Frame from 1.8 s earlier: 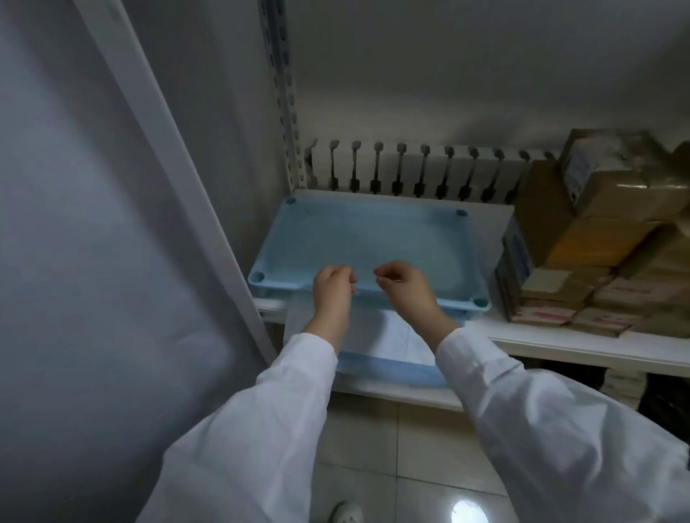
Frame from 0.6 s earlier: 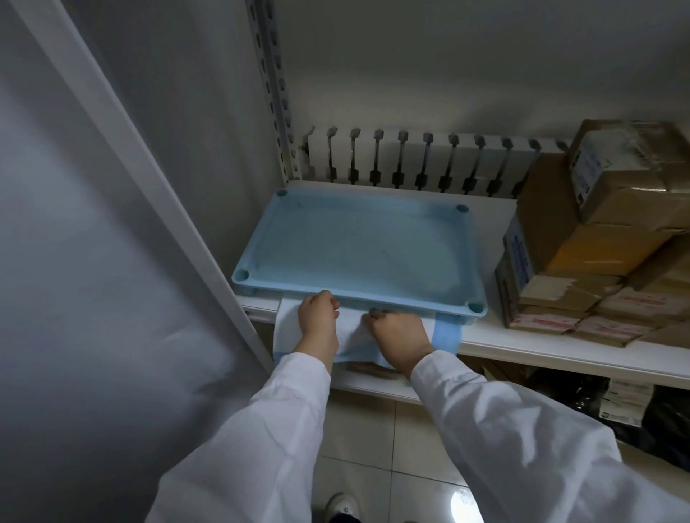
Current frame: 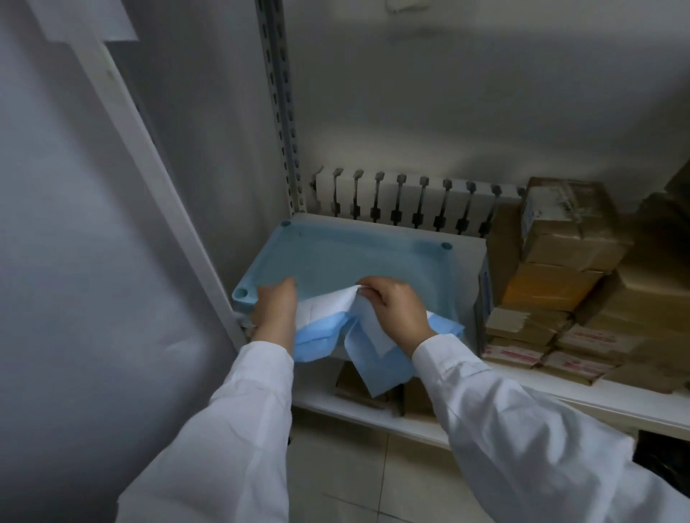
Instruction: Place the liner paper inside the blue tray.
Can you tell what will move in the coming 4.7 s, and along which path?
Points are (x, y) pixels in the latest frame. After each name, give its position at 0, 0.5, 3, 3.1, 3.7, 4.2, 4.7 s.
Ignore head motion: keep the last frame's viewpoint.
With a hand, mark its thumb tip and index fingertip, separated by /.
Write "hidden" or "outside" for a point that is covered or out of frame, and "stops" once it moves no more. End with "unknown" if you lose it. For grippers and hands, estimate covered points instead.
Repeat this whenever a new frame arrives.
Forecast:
white liner paper with blue border: (350, 324) (340, 268) (371, 248) (370, 250) (368, 254) (358, 253) (346, 257)
left hand: (296, 277)/(283, 284) (322, 236)/(309, 237) (309, 266)/(309, 264) (303, 267)/(306, 264) (295, 256)/(275, 247) (283, 246)/(290, 243) (295, 269)/(253, 236)
right hand: (364, 287)/(357, 284) (397, 257)/(380, 241) unknown

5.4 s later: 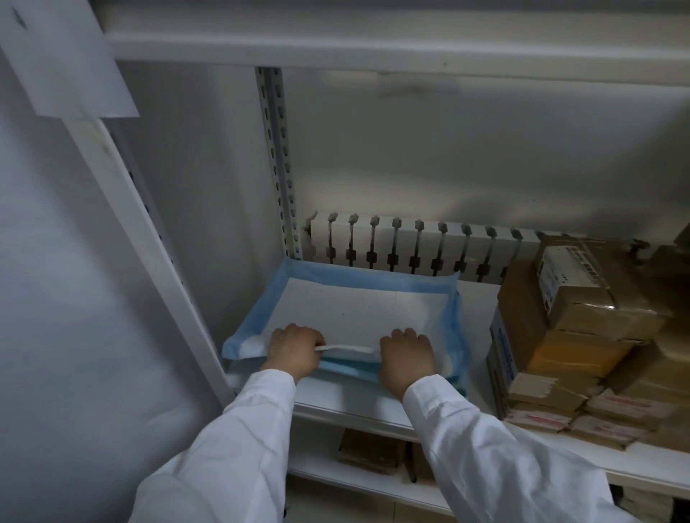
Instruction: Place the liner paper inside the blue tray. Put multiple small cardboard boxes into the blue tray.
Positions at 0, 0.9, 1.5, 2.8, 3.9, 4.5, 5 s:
white liner paper with blue border: (356, 315) (368, 306) (357, 315) (350, 332) stops
small taped box with white label: (596, 289) (596, 289) (596, 289) (596, 289) (588, 235) (507, 239) (556, 262)
left hand: (313, 345)/(321, 349) (305, 348)/(309, 339) (294, 363)/(295, 355) (393, 325)/(403, 334) (598, 259)/(549, 246) (500, 250)/(488, 251) (589, 256)/(562, 248)
right hand: (386, 358)/(386, 345) (421, 352)/(413, 337) (429, 367)/(426, 356) (404, 318)/(417, 285) (614, 242)/(616, 225) (539, 225)/(531, 215) (595, 250)/(585, 239)

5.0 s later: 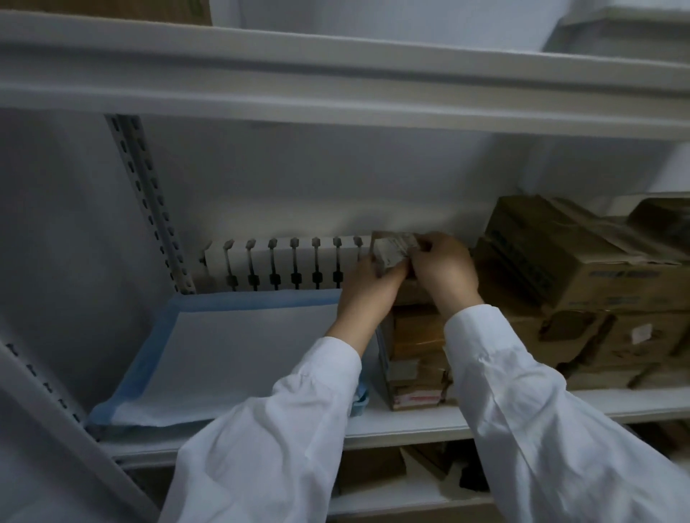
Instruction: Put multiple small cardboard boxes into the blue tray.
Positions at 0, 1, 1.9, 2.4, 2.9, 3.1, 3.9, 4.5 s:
small taped box with white label: (397, 261) (430, 271) (427, 270) (425, 273) (402, 229) (361, 225) (188, 301) (181, 322)
plain brown cardboard box: (501, 297) (501, 297) (475, 280) (466, 287) (471, 291) stops
left hand: (408, 253)/(396, 250) (438, 251)/(414, 243) (428, 260)/(419, 254) (415, 263)/(389, 267) (370, 226)/(356, 223) (344, 242)/(326, 232) (215, 301)/(216, 305) (208, 325)/(203, 327)
right hand: (419, 248)/(415, 239) (468, 334)/(451, 274) (479, 304)/(454, 276) (460, 294)/(447, 279) (418, 253)/(406, 218) (379, 228)/(363, 221) (235, 317)/(243, 295) (216, 408)/(240, 399)

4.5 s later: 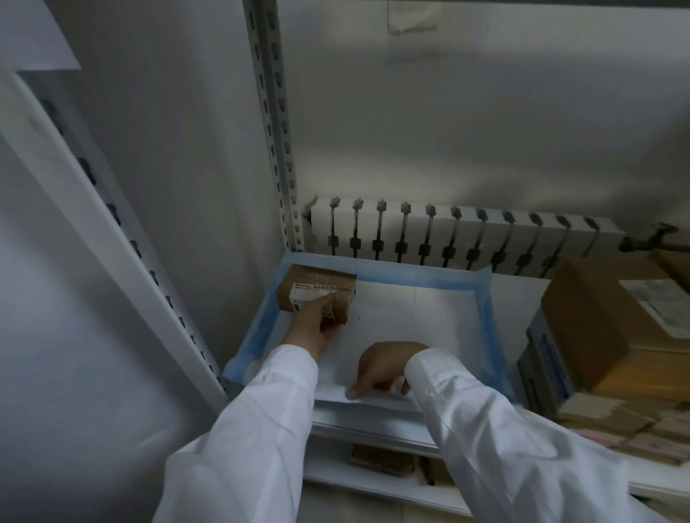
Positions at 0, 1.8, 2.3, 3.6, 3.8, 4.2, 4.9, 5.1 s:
small taped box with white label: (317, 292) (335, 283) stops
orange-brown box with white top label: (625, 329) (625, 329) (625, 331) (347, 310) (317, 320) (305, 319) stops
left hand: (335, 296)/(325, 294) (450, 275)/(443, 275) (613, 303)/(602, 318) (348, 299)/(300, 319) (319, 308)/(290, 322) (309, 317)/(292, 319) (302, 314)/(289, 334) (305, 310)/(286, 326)
right hand: (346, 392)/(363, 383) (511, 236)/(493, 237) (628, 270)/(645, 251) (382, 303)/(382, 300) (350, 323)/(350, 316) (327, 334)/(328, 316) (343, 335)/(341, 318) (365, 323)/(363, 314)

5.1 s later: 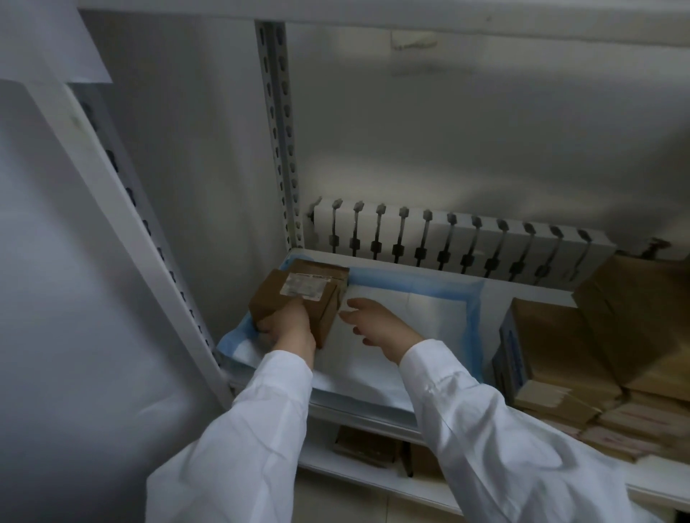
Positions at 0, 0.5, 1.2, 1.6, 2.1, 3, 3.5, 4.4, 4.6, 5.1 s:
flat cardboard box with blue side print: (555, 356) (555, 356) (555, 356) (555, 356) (548, 355) (382, 274) (310, 244) (294, 236) (297, 237) (303, 226)
plain brown cardboard box: (640, 324) (640, 324) (603, 313) (605, 312) (599, 311) (451, 257) (406, 285) (365, 298) (364, 299) (363, 304)
left hand: (294, 297)/(277, 312) (410, 270)/(417, 264) (657, 304)/(631, 327) (598, 296)/(582, 303) (591, 344)/(530, 352) (384, 261)/(372, 274) (301, 232)/(307, 249) (283, 224)/(287, 236) (285, 224)/(290, 235) (305, 223)/(278, 239)
right hand: (342, 308)/(344, 302) (444, 268)/(430, 262) outside (644, 293)/outside (617, 302)/outside (467, 245)/(486, 234) (391, 257)/(418, 258) (327, 285)/(375, 274) (327, 293)/(372, 277) (303, 229)/(338, 210)

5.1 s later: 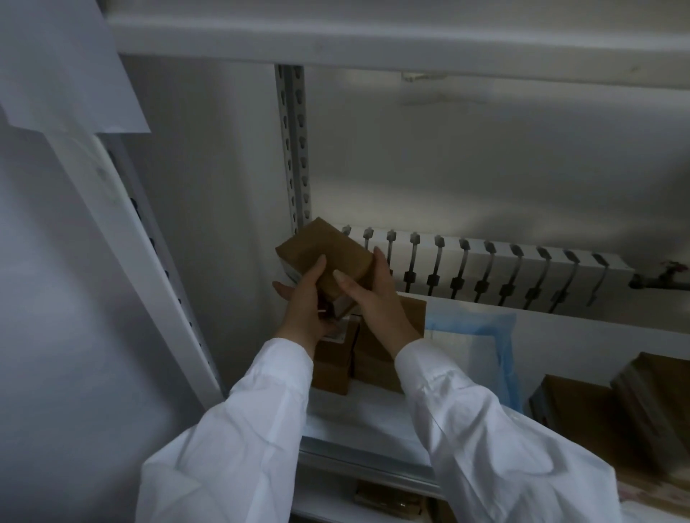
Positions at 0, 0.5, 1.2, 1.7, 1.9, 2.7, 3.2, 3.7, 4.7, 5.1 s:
flat cardboard box with blue side print: (326, 263) (332, 264) (334, 287) stops
cardboard box with red-printed tape: (658, 408) (658, 408) (658, 408) (658, 408) (658, 408) (662, 408) (655, 401) (556, 350) (533, 293) (422, 280)
flat cardboard box with red-printed tape: (588, 426) (588, 426) (588, 426) (588, 426) (588, 426) (588, 426) (588, 426) (602, 453) (588, 371) (512, 335)
left hand: (332, 262)/(299, 277) (302, 251)/(289, 269) (307, 287)/(293, 287) (355, 273)/(344, 270) (415, 284)/(419, 279) (672, 419)/outside outside/(653, 404) (589, 357)/(577, 358) (545, 314)/(559, 317) (434, 293)/(419, 288)
right hand: (333, 271)/(366, 247) (347, 263)/(368, 244) (365, 298)/(360, 301) (414, 305)/(404, 287) (462, 310)/(447, 292) (688, 399)/outside outside (632, 402)/(616, 400) (608, 353)/(592, 359) (528, 350)/(533, 351)

